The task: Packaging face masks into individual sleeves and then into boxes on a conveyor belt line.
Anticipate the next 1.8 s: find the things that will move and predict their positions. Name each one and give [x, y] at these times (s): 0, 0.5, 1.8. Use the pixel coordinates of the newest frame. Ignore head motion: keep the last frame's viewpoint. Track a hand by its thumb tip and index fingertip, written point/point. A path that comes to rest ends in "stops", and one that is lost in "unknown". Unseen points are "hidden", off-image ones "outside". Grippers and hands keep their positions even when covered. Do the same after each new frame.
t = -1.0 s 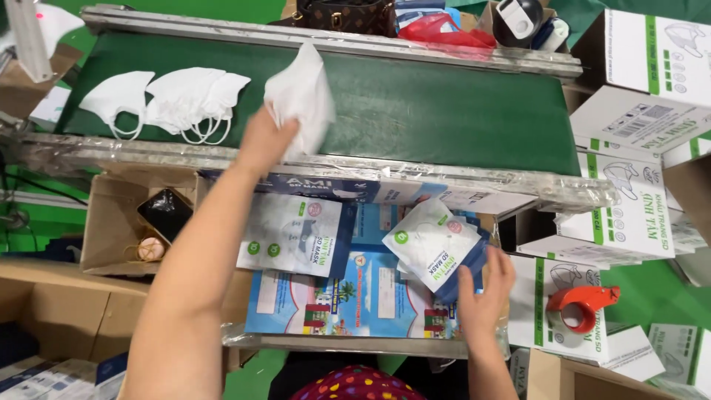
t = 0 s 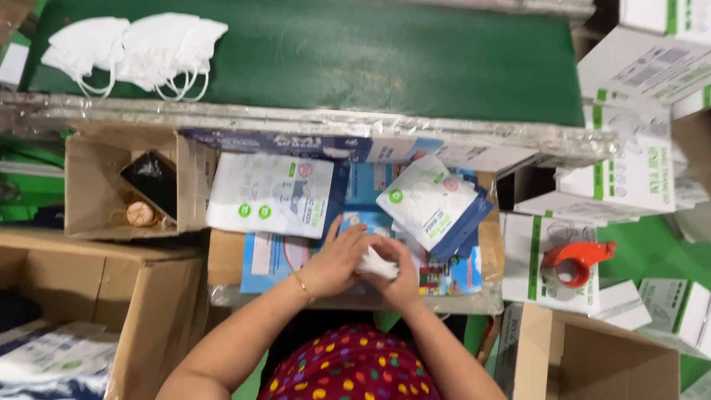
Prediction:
bunch of white folded face masks: [377, 263] [385, 247] [377, 252]
white and navy mask sleeve: [276, 196] [267, 192] [357, 264]
left hand: [358, 272]/[373, 236] [327, 206]/[323, 191] [363, 231]/[362, 230]
right hand: [363, 277]/[382, 241] [395, 257]/[392, 239] [382, 268]/[377, 255]

